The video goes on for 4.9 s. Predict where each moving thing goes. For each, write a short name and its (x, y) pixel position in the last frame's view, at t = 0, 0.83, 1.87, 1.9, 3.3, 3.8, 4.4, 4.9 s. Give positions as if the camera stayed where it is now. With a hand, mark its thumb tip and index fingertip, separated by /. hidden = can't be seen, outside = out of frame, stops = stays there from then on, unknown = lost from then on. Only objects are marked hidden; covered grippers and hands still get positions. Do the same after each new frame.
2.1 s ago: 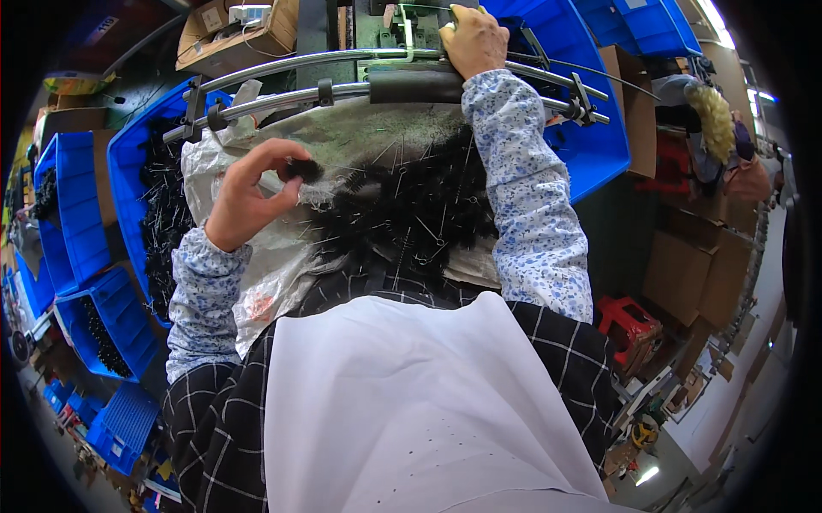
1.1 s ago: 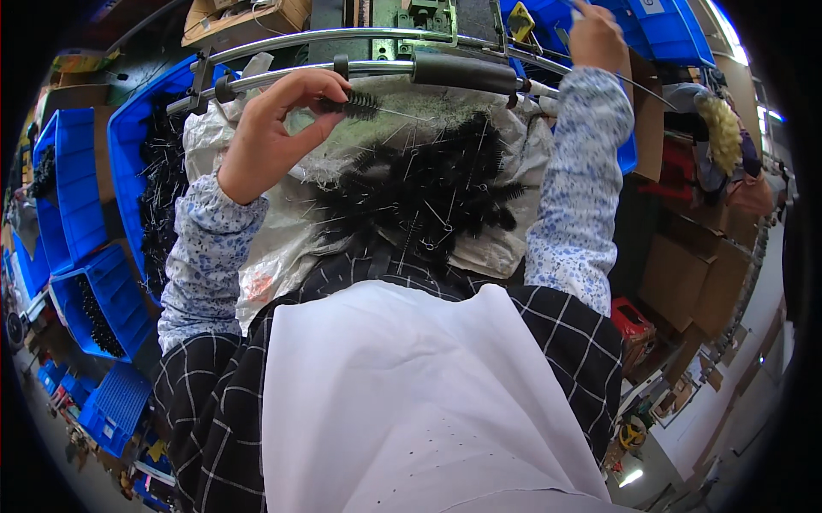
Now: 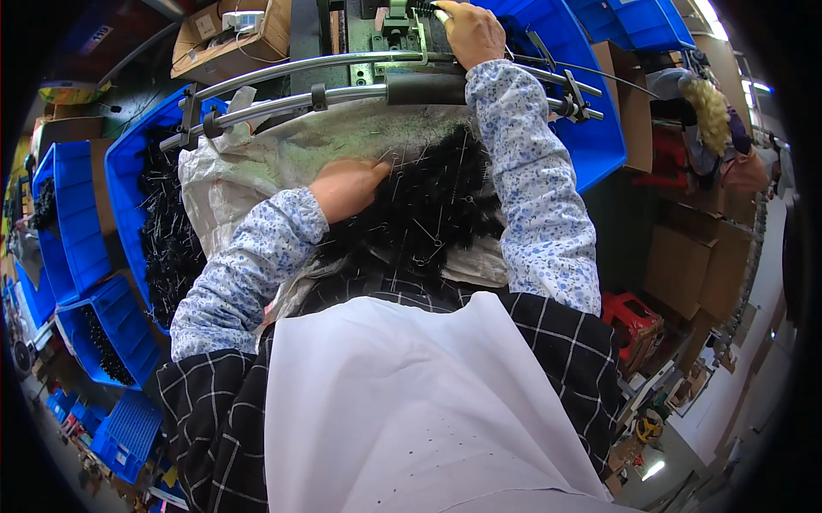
sliding machine handle with black grip: (426, 88) (376, 91) (449, 84) (452, 84) (425, 89) (386, 91) (422, 89) (422, 89)
black wire-stem brush: hidden (315, 148) (378, 102) (379, 100) (429, 9) hidden hidden hidden
black wire-stem brush: hidden (358, 130) hidden hidden (324, 135) (311, 123) (351, 112) (428, 43)
left hand: (366, 190)/(379, 173) (306, 166)/(329, 127) (378, 126)/(377, 97) (380, 124)/(379, 95) (327, 148)/(323, 124) (310, 137)/(308, 113) (335, 130)/(342, 108) (359, 132)/(356, 97)
right hand: (438, 13)/(437, 5) (414, 25)/(417, 14) (435, 76)/(427, 55) (417, 93)/(410, 75) (448, 29)/(459, 10) (423, 25)/(432, 7) (511, 13)/(518, 9) (434, 51)/(434, 40)

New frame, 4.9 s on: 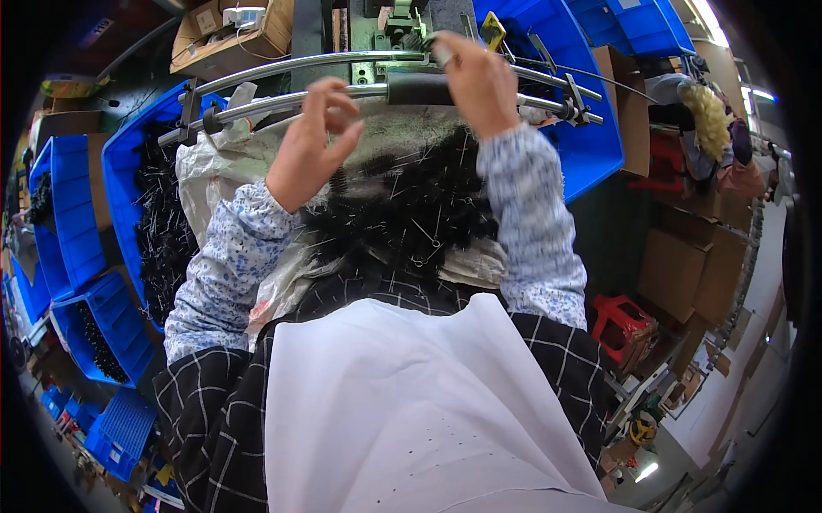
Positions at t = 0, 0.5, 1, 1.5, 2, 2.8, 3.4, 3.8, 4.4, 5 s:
sliding machine handle with black grip: (420, 88) (420, 88) (430, 90) (375, 91) (437, 91) (437, 91) (437, 91) (436, 89) (376, 89) (427, 87)
black wire-stem brush: (430, 44) (426, 13) (430, 7) (439, 9) (448, 11) hidden hidden hidden hidden hidden
black wire-stem brush: (378, 165) (382, 164) (347, 148) (310, 127) (309, 108) (440, 26) (425, 5) (438, 10) hidden hidden
black wire-stem brush: (339, 181) (339, 181) (339, 181) (339, 181) (339, 181) (339, 181) (339, 173) (340, 158) (299, 144) (334, 137)
left hand: (359, 131)/(357, 96) (366, 177)/(377, 150) (339, 161)/(350, 132) (295, 141)/(296, 110) (292, 120)/(294, 90) (340, 147)/(338, 116) (346, 188)/(341, 161) (344, 175)/(342, 149) (309, 154)/(301, 128) (327, 140)/(332, 118)
right hand: (436, 52)/(436, 41) (441, 17)/(442, 6) (452, 27)/(465, 10) (412, 23)/(417, 16) (477, 15)/(478, 11) (440, 43)/(435, 25) (439, 16)/(438, 4) (460, 29)/(470, 11) (415, 21)/(419, 17) (488, 17)/(487, 14)

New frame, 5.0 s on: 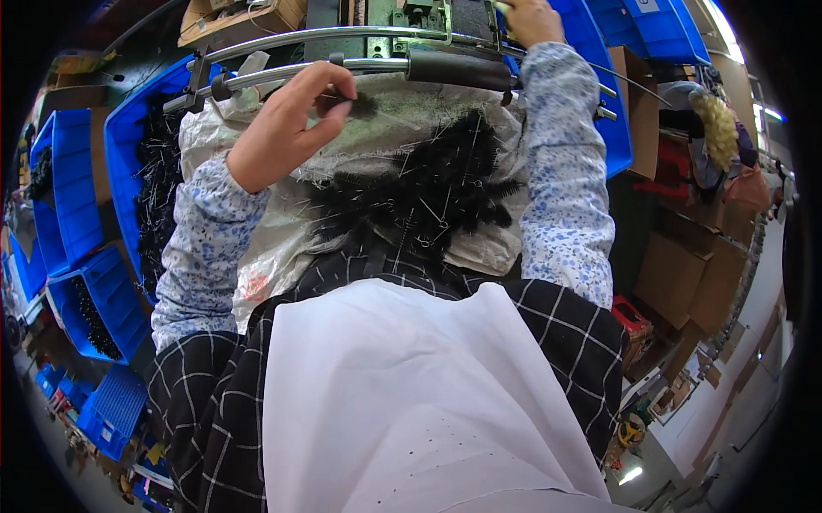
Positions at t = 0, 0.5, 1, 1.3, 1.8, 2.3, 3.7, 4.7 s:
black wire-stem brush: (351, 105) (393, 72) outside outside outside outside hidden hidden
black wire-stem brush: hidden hidden hidden (349, 186) (324, 143) (325, 103) (394, 73) outside
left hand: (341, 110)/(348, 89) (386, 96)/(382, 67) (347, 195)/(356, 175) (339, 200)/(347, 178) (327, 160)/(333, 131) (324, 118)/(335, 91) (384, 87)/(383, 63) (322, 209)/(332, 182)
right hand: (508, 5)/(507, 2) (424, 66)/(418, 48) outside outside outside (472, 10)/outside (501, 25)/(500, 15) outside

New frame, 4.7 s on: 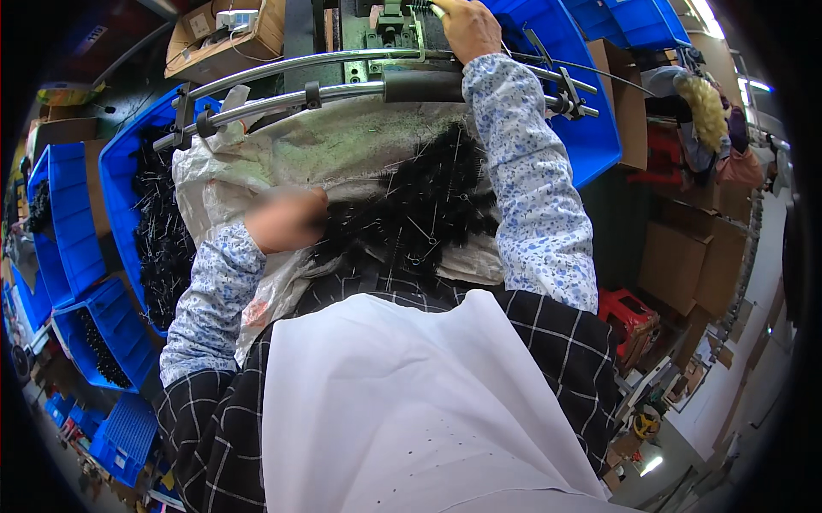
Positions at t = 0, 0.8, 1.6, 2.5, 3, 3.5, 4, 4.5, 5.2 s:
sliding machine handle with black grip: (424, 86) (369, 88) (420, 87) (420, 87) (420, 87) (421, 85) (368, 87) (413, 87) (413, 87)
black wire-stem brush: hidden (296, 160) (330, 124) (425, 9) (425, 7) (425, 4) hidden hidden hidden
black wire-stem brush: hidden hidden hidden hidden hidden (301, 202) (290, 164) (292, 123) (379, 69)
left hand: (315, 233)/(322, 206) (300, 176)/(309, 150) (310, 138)/(327, 110) (336, 245)/(343, 215) (327, 239)/(333, 215) (295, 213)/(301, 199) (271, 175)/(277, 153) (272, 141)/(273, 114) (350, 129)/(342, 87)
right hand: (436, 7)/outside (410, 18)/(413, 15) (532, 9)/outside (446, 11)/(439, 5) (439, 9)/(433, 2) (444, 23)/(458, 5) (409, 20)/(412, 10) (466, 11)/(468, 11) (402, 68)/(401, 55)

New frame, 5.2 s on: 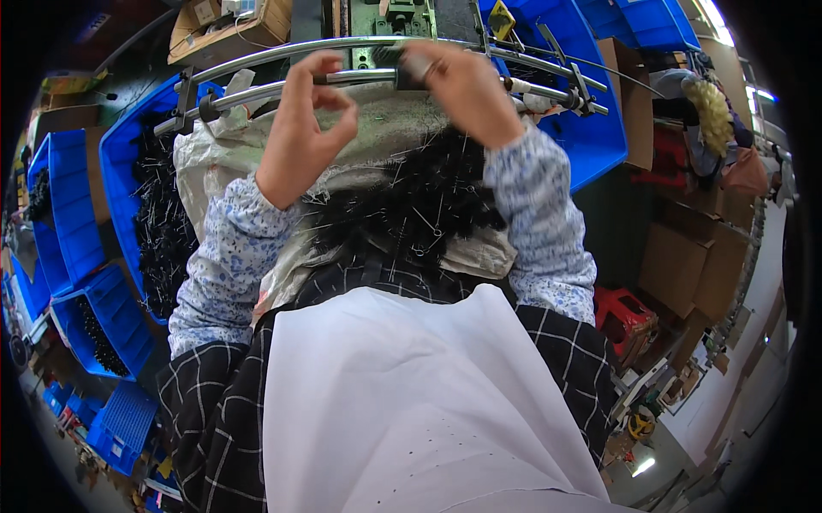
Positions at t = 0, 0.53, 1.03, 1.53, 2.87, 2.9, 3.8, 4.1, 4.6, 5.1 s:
sliding machine handle with black grip: (411, 77) (411, 77) (411, 77) (434, 73) (429, 74) (429, 74) (429, 74) (429, 74) (400, 74) (420, 73)
black wire-stem brush: (388, 56) outside outside outside hidden hidden hidden hidden hidden hidden
black wire-stem brush: hidden (368, 188) (334, 163) (321, 131) (371, 103) (372, 96) outside outside hidden hidden
black wire-stem brush: hidden hidden hidden hidden hidden hidden (363, 210) (331, 190) (313, 163) (285, 124)
left hand: (357, 117)/(349, 74) (363, 203)/(367, 175) (341, 174)/(335, 149) (332, 147)/(330, 120) (353, 117)/(348, 91) (358, 111)/(352, 84) (352, 224)/(359, 204) (338, 202)/(341, 179) (323, 181)/(322, 153) (276, 143)/(277, 115)
right hand: (412, 57)/(410, 43) (453, 3)/outside (450, 3)/outside (461, 16)/(471, 2) (506, 23)/(507, 12) (471, 40)/(470, 25) (439, 4)/outside (438, 3)/outside (428, 15)/outside (451, 16)/outside

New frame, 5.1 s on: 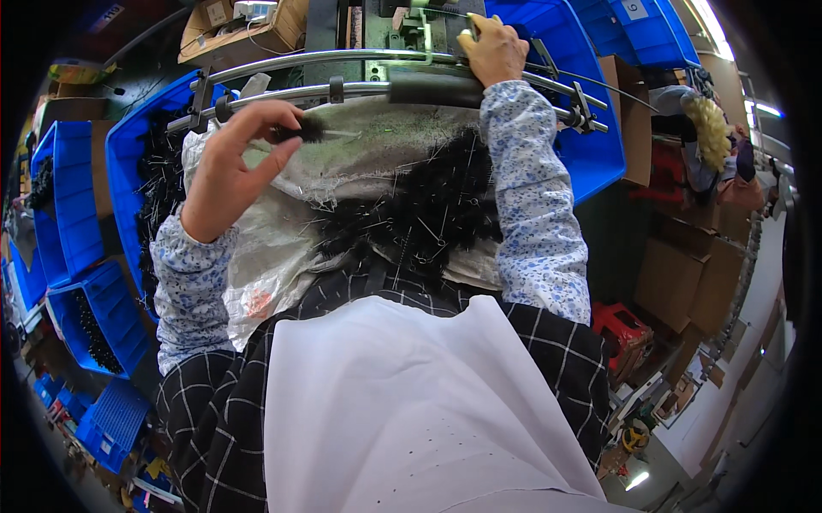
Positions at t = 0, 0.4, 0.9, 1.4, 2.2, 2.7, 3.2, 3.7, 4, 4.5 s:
sliding machine handle with black grip: (435, 88) (432, 89) (432, 89) (432, 89) (429, 88) (415, 87) (445, 90) stops
black wire-stem brush: (302, 130) (343, 111) (402, 66) (438, 12) hidden hidden hidden hidden hidden hidden
black wire-stem brush: hidden hidden hidden (354, 224) (331, 197) (320, 176) (330, 143) (391, 89) (453, 14) (451, 15)
left hand: (292, 147)/(295, 120) (326, 123)/(329, 101) (362, 120)/(354, 84) (348, 239)/(350, 212) (333, 210)/(338, 189) (319, 183)/(325, 162) (323, 141)/(326, 121) (373, 119)/(361, 87) (366, 152)/(364, 120) (352, 161)/(357, 130)
right hand: (460, 32)/(470, 16) (516, 20)/(515, 15) (428, 72)/(416, 48) (452, 18)/(451, 12) (460, 29)/(466, 15) (451, 25)/(454, 14) (517, 20)/(517, 22) (409, 91)/(407, 69) (464, 26)/(466, 17) (461, 23)/(462, 14)

